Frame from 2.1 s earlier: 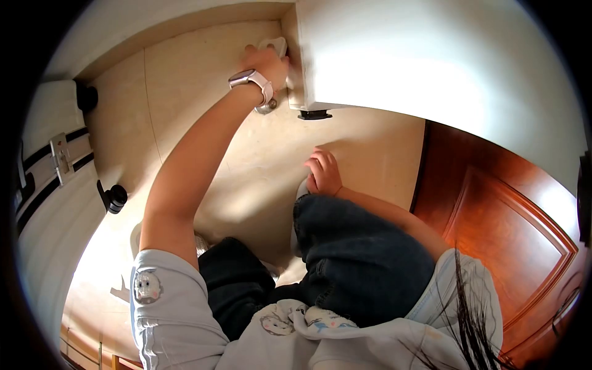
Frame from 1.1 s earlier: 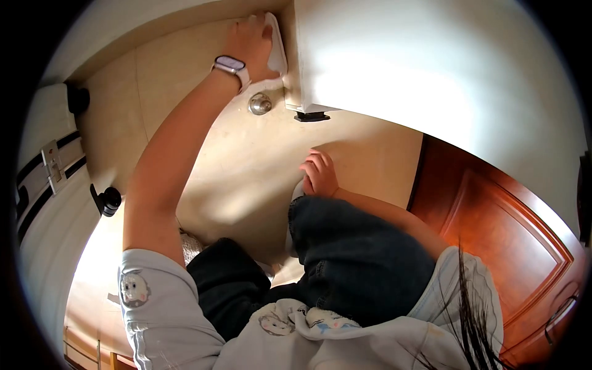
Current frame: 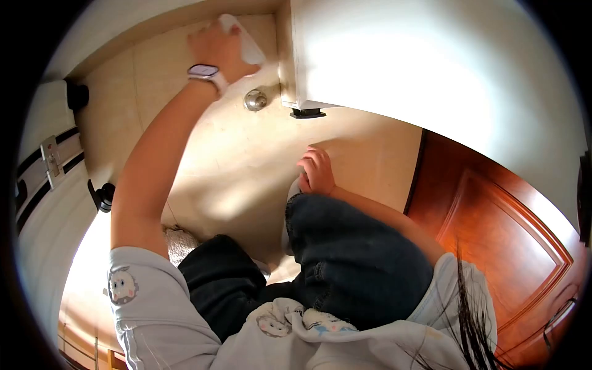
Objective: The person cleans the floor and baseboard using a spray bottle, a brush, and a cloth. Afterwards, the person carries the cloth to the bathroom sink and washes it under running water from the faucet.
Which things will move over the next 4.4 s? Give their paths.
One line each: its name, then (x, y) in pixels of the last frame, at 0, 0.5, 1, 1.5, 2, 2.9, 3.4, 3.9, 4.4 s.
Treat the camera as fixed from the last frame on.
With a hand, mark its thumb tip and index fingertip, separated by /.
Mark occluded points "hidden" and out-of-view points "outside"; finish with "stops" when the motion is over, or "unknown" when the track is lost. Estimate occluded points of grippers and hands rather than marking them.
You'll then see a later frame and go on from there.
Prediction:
white scrub brush with red bristles: (240, 43) (188, 77) (207, 162) stops
white spray bottle: (134, 258) (134, 258) (133, 260) (132, 261) (141, 170) (206, 84) (195, 106) (221, 186) (253, 194)
left hand: (248, 62)/(231, 27) (198, 103)/(180, 63) (129, 278)/(94, 237) (152, 286)/(117, 279) (173, 136)/(170, 122) (261, 50)/(241, 50) (250, 75)/(233, 70) (270, 148)/(256, 142) (294, 149)/(275, 147)
right hand: (306, 174)/(301, 164) (305, 174)/(302, 165) (303, 174)/(302, 163) (304, 175)/(302, 160) (296, 202)/(294, 192) (302, 205)/(300, 197) stops

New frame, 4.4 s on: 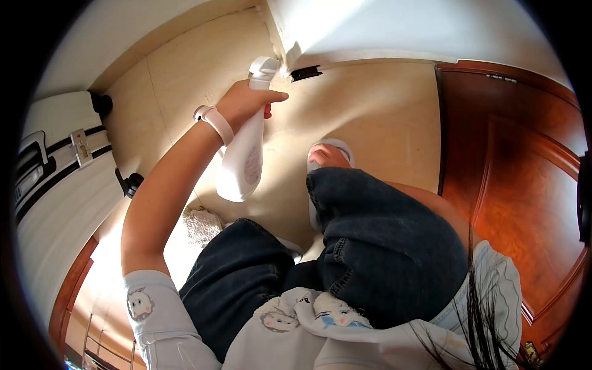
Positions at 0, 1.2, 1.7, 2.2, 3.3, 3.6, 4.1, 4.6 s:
white scrub brush with red bristles: (220, 137) (220, 137) (204, 88) (247, 30) (252, 43) (246, 34) (251, 26) (246, 33)
white spray bottle: (247, 139) (114, 210) stops
left hand: (286, 99)/(270, 103) (203, 202)/(183, 195) (206, 117)/(209, 88) (236, 48)/(250, 26) (249, 71)/(259, 34) (236, 64)/(254, 31) (257, 30)/(264, 25) (250, 20)/(260, 27)
right hand: (315, 170)/(311, 161) (251, 156)/(228, 151) (328, 174)/(318, 165) (330, 172)/(319, 163) (325, 174)/(317, 162) stops

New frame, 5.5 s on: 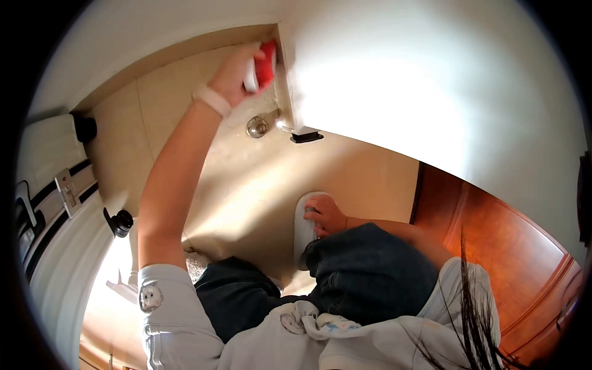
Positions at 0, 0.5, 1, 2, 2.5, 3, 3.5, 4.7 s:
white scrub brush with red bristles: (261, 67) (272, 126) (200, 140) (180, 199) stops
gray cloth: (196, 265) (196, 265) (196, 265) (213, 257) (197, 146) (228, 183) (226, 226) (238, 217)
left hand: (266, 55)/(272, 65) (271, 109)/(278, 130) (177, 159)/(192, 153) (221, 268)/(195, 258) (203, 153)/(180, 133) (234, 205)/(231, 180) (194, 223)/(217, 212) (218, 242)/(214, 232)
right hand: (315, 227)/(308, 216) (316, 227)/(309, 216) (316, 227)/(310, 218) (317, 228)/(308, 220) (317, 224)/(310, 218) (312, 222)/(304, 221) (246, 231)/(240, 198) (272, 188)/(274, 185)

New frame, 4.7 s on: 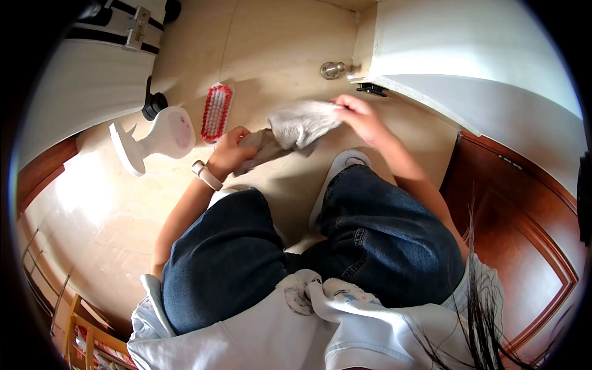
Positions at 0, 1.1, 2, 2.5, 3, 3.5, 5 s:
gray cloth: (289, 131) (365, 120) (251, 357) outside outside outside outside
left hand: (255, 150)/(253, 141) (284, 119)/(318, 73) (222, 356)/(221, 358) outside outside outside outside
right hand: (336, 112)/(337, 113) (433, 129)/(439, 129) (262, 324)/(234, 322) outside outside outside outside

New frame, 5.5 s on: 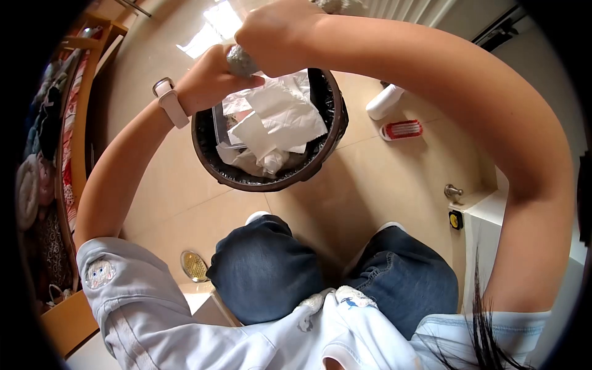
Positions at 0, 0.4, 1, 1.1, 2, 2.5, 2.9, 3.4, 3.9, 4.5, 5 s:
gray cloth: (242, 60) (247, 73) (297, 46) (252, 51) (242, 67) (236, 45) (238, 53) (192, 139) (175, 178) (188, 184) (217, 212)
left hand: (262, 81)/(257, 67) (253, 106)/(247, 89) (271, 109)/(237, 60) (293, 101)/(252, 48) (259, 120)/(264, 87) (254, 77)/(212, 27) (262, 81)/(254, 69) (247, 131)/(245, 113) (188, 117)/(187, 122) (207, 78)/(209, 98) (259, 72)/(240, 95)
right hand: (266, 58)/(265, 50) (260, 61)/(259, 54) outside outside (203, 51)/(225, 56) outside (217, 23)/(223, 26) (229, 154)/(222, 141) (209, 167)/(184, 156) (219, 190)/(208, 173) (246, 204)/(240, 195)

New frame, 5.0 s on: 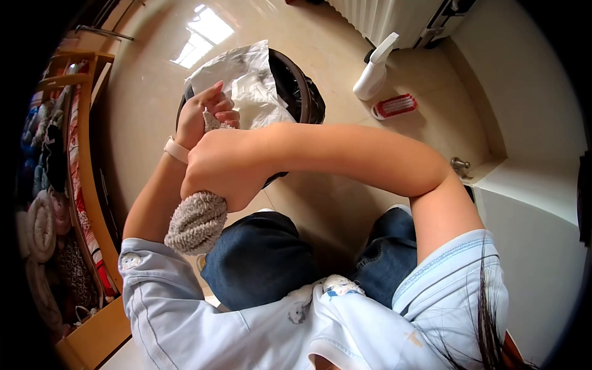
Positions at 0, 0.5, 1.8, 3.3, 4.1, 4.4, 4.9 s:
gray cloth: (198, 217) (186, 161) (298, 16) (384, 79) (416, 67) (423, 70) (453, 84)
pink trash bin with black liner: (250, 113) (250, 113) (245, 123) (200, 222) hidden hidden hidden
left hand: (219, 80)/(206, 106) (221, 83)/(227, 91) (183, 149)/(177, 148) (178, 194)/(188, 197) (408, 58)/(410, 60) (431, 65)/(414, 54) (467, 85)/(457, 73)
right hand: (221, 207)/(214, 199) (206, 169)/(192, 153) outside (365, 59)/(368, 61) (425, 77)/(419, 68) (426, 66)/(422, 64) (453, 98)/(439, 76)

